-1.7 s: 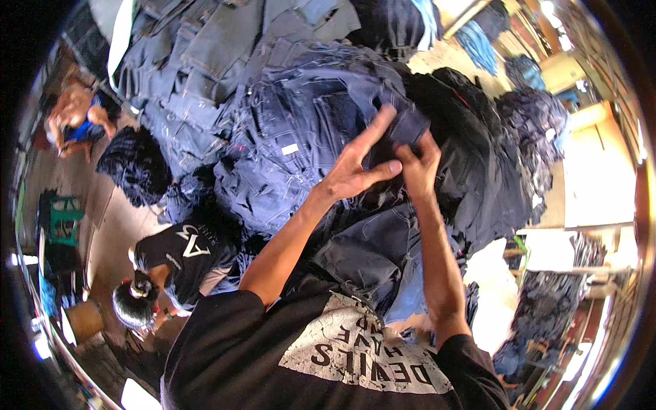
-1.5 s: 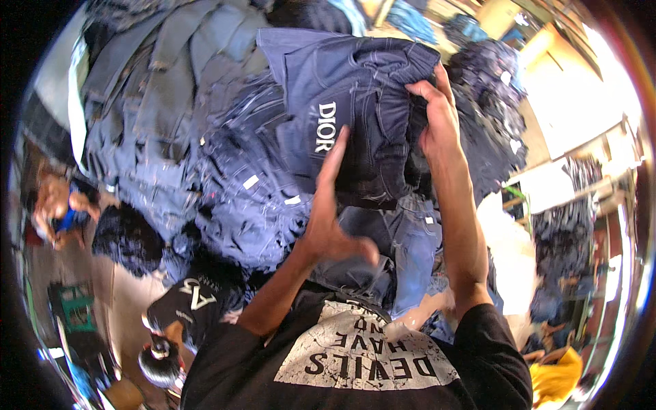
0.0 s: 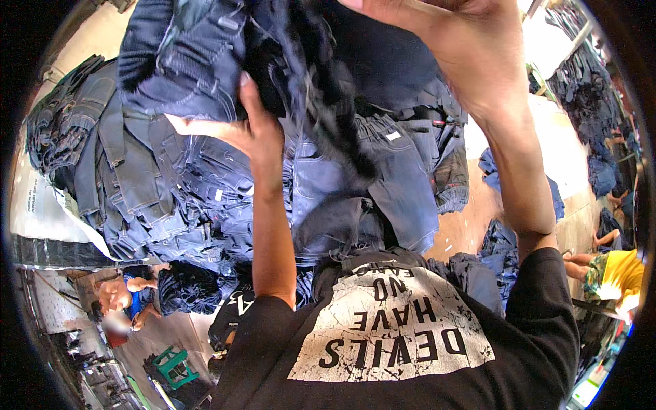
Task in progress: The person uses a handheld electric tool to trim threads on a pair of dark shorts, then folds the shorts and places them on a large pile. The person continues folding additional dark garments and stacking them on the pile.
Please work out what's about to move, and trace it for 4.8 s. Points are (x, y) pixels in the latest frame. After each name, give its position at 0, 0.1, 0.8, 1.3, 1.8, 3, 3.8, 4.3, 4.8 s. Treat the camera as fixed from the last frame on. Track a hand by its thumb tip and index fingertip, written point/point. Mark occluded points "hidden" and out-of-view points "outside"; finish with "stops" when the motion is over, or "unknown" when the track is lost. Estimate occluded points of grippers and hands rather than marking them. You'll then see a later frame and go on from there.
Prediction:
bunch of dark denim shorts with DIOR print: (287, 64) (301, 70) (351, 38) (366, 193) (352, 199) (327, 189) (327, 189) (327, 189) hidden
bunch of dark denim shorts: hidden hidden hidden hidden (242, 142) (242, 142) (238, 93) (254, 94) (362, 179)
left hand: (258, 88)/(183, 113) (277, 119)/(230, 108) (319, 97)/(260, 79) (295, 159)/(276, 149) (336, 148)/(319, 134) (258, 189)/(254, 194) (252, 193)/(211, 182) (209, 131)/(196, 119) (301, 169)/(291, 151)
right hand: outside outside outside (437, 129)/(434, 98) (347, 159)/(346, 136) (277, 189)/(263, 146) (267, 65)/(260, 70) (377, 60)/(355, 56) (473, 181)/(466, 155)

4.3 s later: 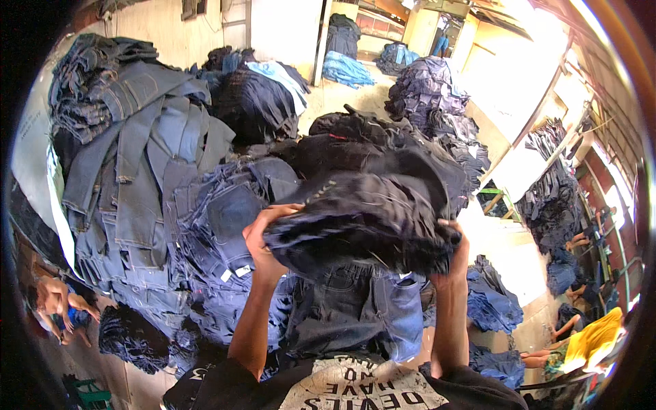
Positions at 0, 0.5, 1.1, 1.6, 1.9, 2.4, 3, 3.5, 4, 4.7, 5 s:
bunch of dark denim shorts: (364, 220) (397, 300) (345, 296) (321, 304) (321, 304) (321, 304) (321, 304) (321, 304) (321, 304) hidden hidden
bunch of dark denim shorts: (244, 205) (244, 205) (244, 205) (253, 221) (277, 196) (266, 227) (261, 207) (345, 231) (412, 317) (346, 302) (326, 300)
left hand: (306, 232)/(294, 213) (360, 286)/(348, 267) (298, 305)/(276, 293) (265, 273)/(252, 271) (270, 271)/(255, 273) (265, 277)/(258, 264) (273, 278)/(249, 274) (317, 259)/(287, 228) (372, 307)/(382, 270) (328, 283)/(306, 267) (288, 295)/(281, 290)
right hand: (446, 220)/(431, 213) (471, 302)/(464, 283) (358, 291)/(364, 264) (277, 262)/(261, 242) (291, 181)/(279, 163) (294, 265)/(266, 245) (285, 225)/(283, 210) (422, 180)/(417, 165) (523, 281)/(517, 267) (338, 263)/(346, 239) (284, 261)/(276, 235)

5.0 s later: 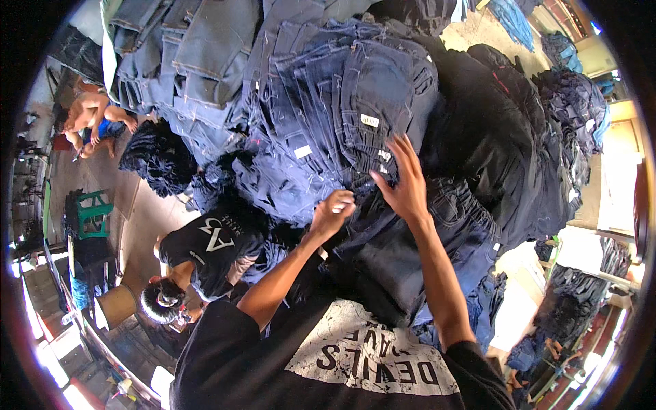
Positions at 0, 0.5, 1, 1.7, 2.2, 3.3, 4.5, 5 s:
bunch of dark denim shorts with elastic waist: (384, 102) (380, 105) (384, 102) (378, 98) (451, 94) (417, 255) (356, 268) (356, 268)
dark denim shorts with Dior waist label: hidden hidden hidden hidden hidden (373, 120) (345, 119) (475, 275)
left hand: (358, 207)/(351, 194) (350, 174)/(335, 163) (353, 172)/(346, 168) (377, 160)/(378, 153) (399, 215)/(325, 136) (405, 229)/(399, 196) (350, 148)/(364, 132) (542, 330)/(569, 263)
right hand: (382, 175)/(394, 145) (412, 106)/(416, 90) (374, 149)/(372, 126) (382, 161)/(395, 127) (562, 84)/(552, 70) (474, 260)/(488, 249) (370, 186)/(364, 157) (520, 286)/(538, 251)

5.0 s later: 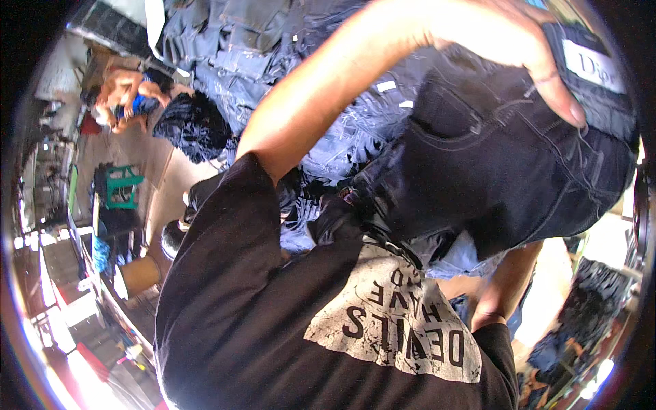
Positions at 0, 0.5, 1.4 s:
dark denim shorts with Dior waist label: (507, 159) (468, 189) (443, 167)
left hand: (574, 110)/(568, 70) (519, 149)/(529, 110) (451, 200)/(464, 189)
right hand: (554, 173)/(563, 146) (507, 228)/(518, 225) (481, 161)/(504, 144)

